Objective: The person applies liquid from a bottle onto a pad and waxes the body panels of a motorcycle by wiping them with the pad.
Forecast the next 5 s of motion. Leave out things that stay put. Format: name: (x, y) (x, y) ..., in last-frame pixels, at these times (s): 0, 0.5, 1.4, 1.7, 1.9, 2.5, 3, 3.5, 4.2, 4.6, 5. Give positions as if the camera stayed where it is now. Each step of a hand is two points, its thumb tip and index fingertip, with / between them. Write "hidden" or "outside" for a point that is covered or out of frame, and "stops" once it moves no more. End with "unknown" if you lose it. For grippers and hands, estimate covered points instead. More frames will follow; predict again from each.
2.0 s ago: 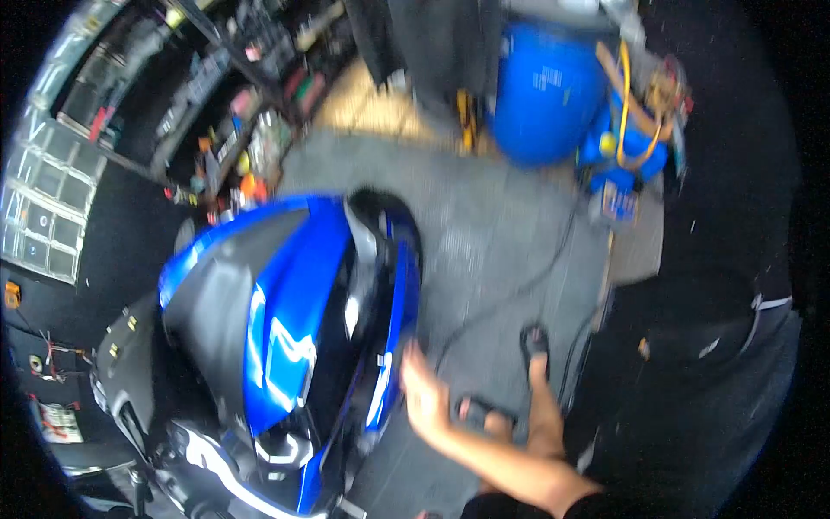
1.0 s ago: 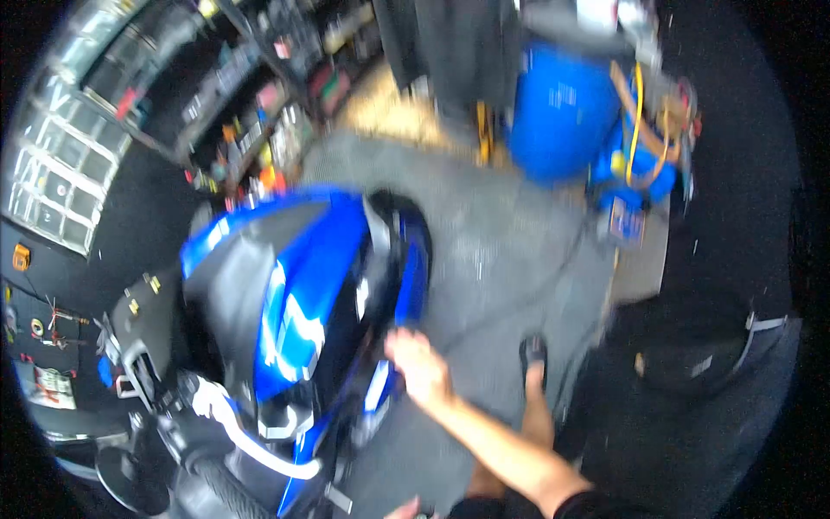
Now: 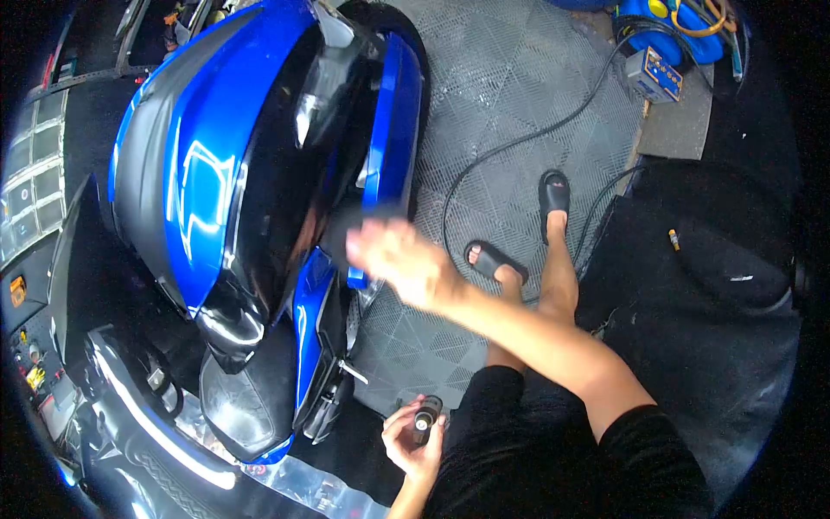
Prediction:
round black foam pad: (361, 240) (455, 282) (511, 252) (506, 230) (469, 185) (428, 126) (433, 110) (411, 237) (403, 183) (414, 175) (414, 198)
small amber glass bottle: (425, 416) (421, 381) (492, 277) (491, 265) (427, 272) (415, 349) (415, 349) (394, 354) (402, 360) (396, 361) (407, 380)
left hand: (446, 417)/(410, 417) (434, 386)/(407, 372) (506, 284)/(481, 260) (502, 274)/(480, 247) (445, 278)/(422, 253) (433, 355)/(406, 333) (429, 359)/(400, 339) (409, 365)/(380, 347) (415, 371)/(387, 353) (411, 371)/(381, 355) (423, 392)/(394, 373)
right hand: (378, 265)/(357, 248) (470, 270)/(466, 265) (536, 232)/(527, 225) (520, 220)/(512, 202) (481, 183)/(476, 149) (421, 170)/(426, 133) (426, 154)/(429, 120) (410, 252)/(414, 228) (409, 201)/(406, 185) (416, 197)/(415, 180) (404, 236)/(409, 210)

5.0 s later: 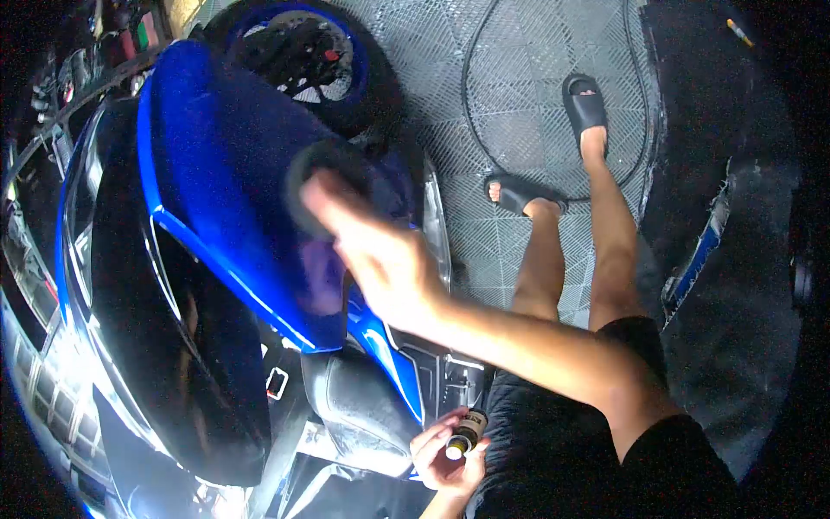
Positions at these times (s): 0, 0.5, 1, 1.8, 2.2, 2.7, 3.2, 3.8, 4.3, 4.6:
round black foam pad: (328, 189) (314, 340) (231, 127) (121, 80) (97, 86) (44, 250) (86, 374) (516, 34) (65, 117) (110, 89)
small amber glass bottle: (466, 435) (462, 517) (467, 517) outside outside outside outside hidden hidden hidden
left hand: (496, 441)/(442, 434) outside/(428, 513) outside/(442, 512) outside/(459, 517) outside outside outside unknown
right hand: (352, 252)/(330, 213) (356, 373)/(308, 366) (266, 180)/(231, 140) (144, 107)/(121, 100) (106, 137)/(102, 109) (58, 265)/(38, 253) (113, 394)/(83, 387) (539, 2)/(530, 4) (70, 114)/(72, 92) (106, 93)/(114, 97)

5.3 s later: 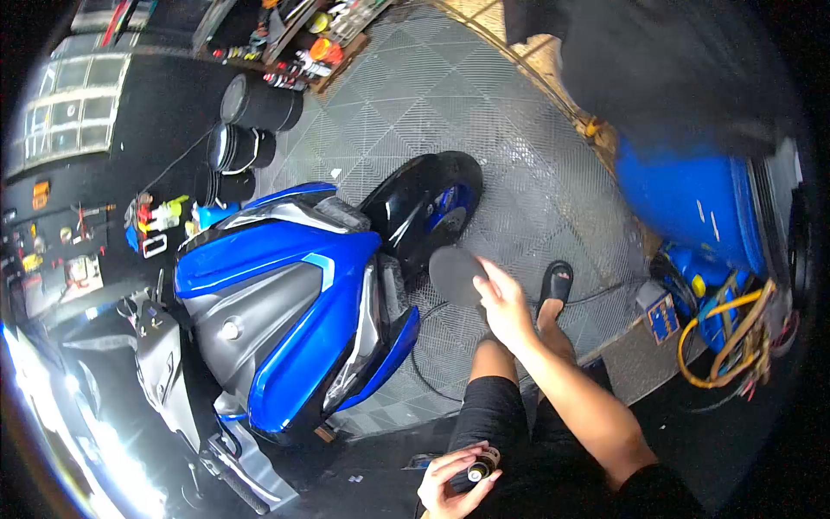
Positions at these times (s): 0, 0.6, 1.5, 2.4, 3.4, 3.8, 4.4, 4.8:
round black foam pad: (458, 276) (313, 207) (225, 207) (212, 220) (501, 254) (564, 346) (483, 398) (470, 437)
small amber glass bottle: (482, 465) (324, 376) (274, 227) (258, 297) (374, 365) (468, 435) (453, 440) (447, 474)
left hand: (494, 470)/(468, 459) (347, 383)/(307, 369) (293, 213)/(261, 234) (272, 293)/(246, 299) (389, 385)/(353, 358) (483, 441)/(465, 419) (457, 445)/(453, 433) (448, 475)/(449, 470)
right hand: (468, 282)/(465, 259) (318, 206)/(309, 200) (238, 208)/(219, 210) (226, 220)/(207, 225) (516, 247)/(512, 233) (582, 355)/(589, 311) (490, 414)/(505, 386) (471, 449)/(488, 427)

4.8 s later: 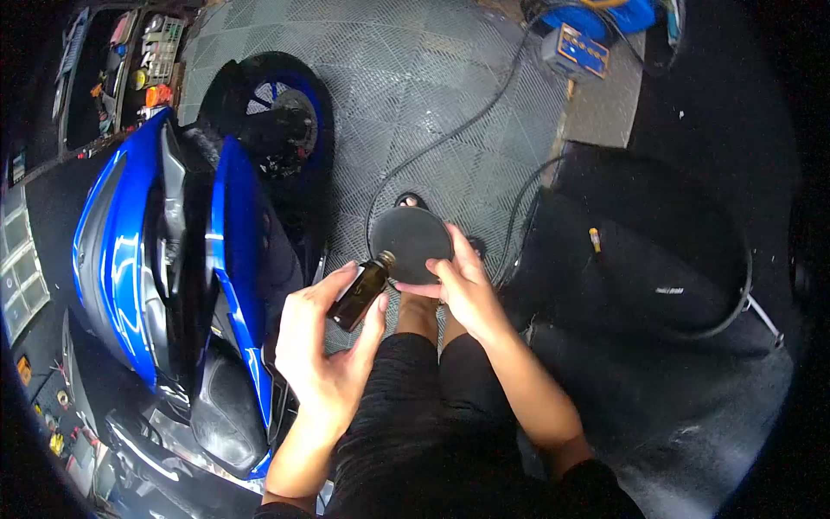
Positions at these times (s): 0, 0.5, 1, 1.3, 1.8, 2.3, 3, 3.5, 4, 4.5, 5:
round black foam pad: (411, 245) (467, 324) (442, 362) (376, 369) (369, 359) (326, 343) (252, 329) (250, 344) (259, 367) (264, 381) (269, 399)
small amber glass bottle: (362, 292) (453, 385) (415, 389) (356, 397) (315, 411) (308, 424) (304, 445) (303, 444) (296, 448) (297, 451) (296, 455)
left hand: (374, 300)/(346, 271) (460, 385)/(449, 373) (421, 394)/(406, 385) (366, 403)/(351, 387) (325, 416)/(313, 403) (318, 429)/(304, 420) (312, 450)/(301, 439) (310, 450)/(301, 439) (304, 453)/(294, 442) (304, 455)/(296, 444) (304, 461)/(295, 448)
right hand: (429, 262)/(429, 216) (481, 339)/(482, 299) (462, 373)/(451, 335) (396, 374)/(383, 346) (377, 365)/(374, 346) (326, 342)/(324, 337) (256, 337)/(248, 330) (249, 351)/(242, 348) (263, 374)/(255, 372) (267, 397)/(259, 392) (273, 411)/(263, 406)

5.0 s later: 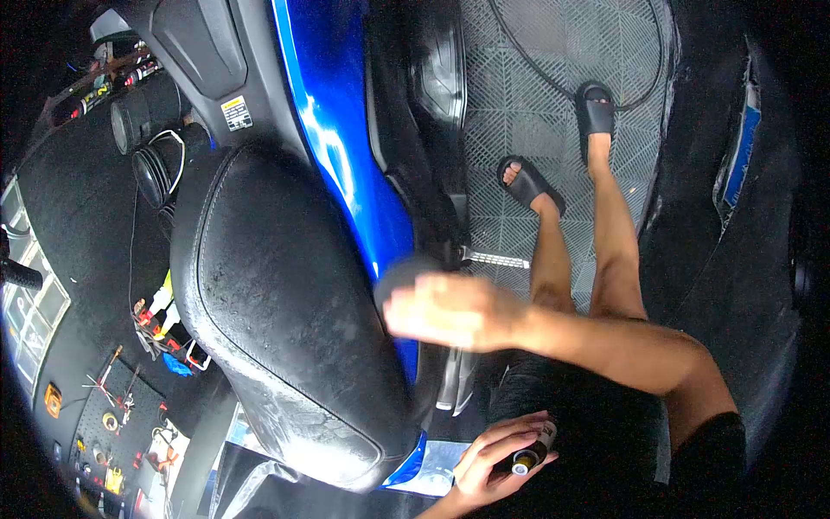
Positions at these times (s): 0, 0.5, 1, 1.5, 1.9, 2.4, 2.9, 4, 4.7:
round black foam pad: (412, 293) (369, 172) outside outside outside outside (388, 229) (512, 382) (548, 461)
small amber glass bottle: (533, 449) (511, 445) (542, 415) (549, 400) (528, 415) (524, 439) (529, 478) (501, 497) (525, 496)
left hand: (555, 453)/(533, 427) (539, 454)/(505, 435) (569, 423)/(530, 399) (571, 410)/(542, 380) (558, 422)/(524, 393) (551, 445)/(520, 427) (556, 474)/(526, 465) (517, 494)/(498, 494) (531, 493)/(524, 494)
right hand: (429, 329)/(397, 321) (380, 218)/(342, 192) outside outside (287, 34)/(255, 0) (310, 49)/(263, 13) (402, 274)/(364, 262) (530, 388)/(521, 371) (566, 459)/(565, 454)

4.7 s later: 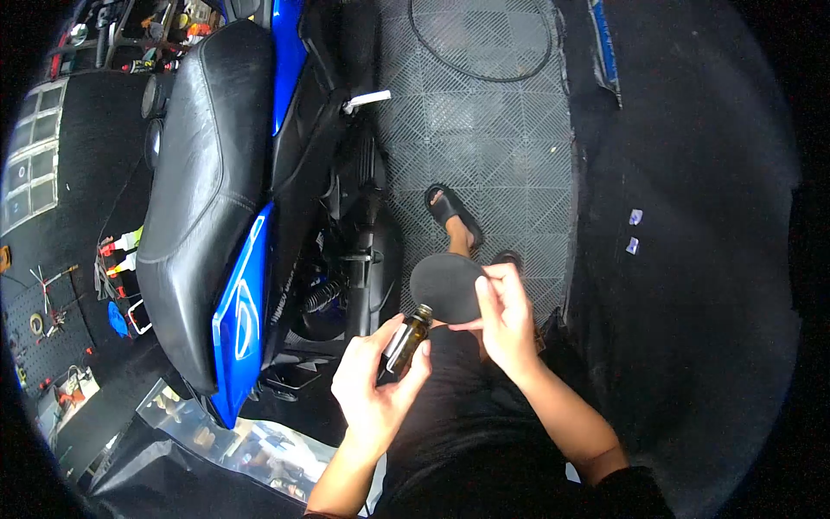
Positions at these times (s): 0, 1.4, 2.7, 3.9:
round black foam pad: (447, 288) (261, 353) (233, 397) (206, 431)
small amber glass bottle: (407, 341) (248, 466) (222, 459) (237, 500)
left hand: (423, 347)/(398, 321) (264, 472)/(234, 459) (237, 463)/(209, 452) (256, 506)/(220, 492)
right hand: (481, 280)/(477, 277) (264, 373)/(267, 334) (244, 403)/(224, 391) (217, 442)/(201, 431)

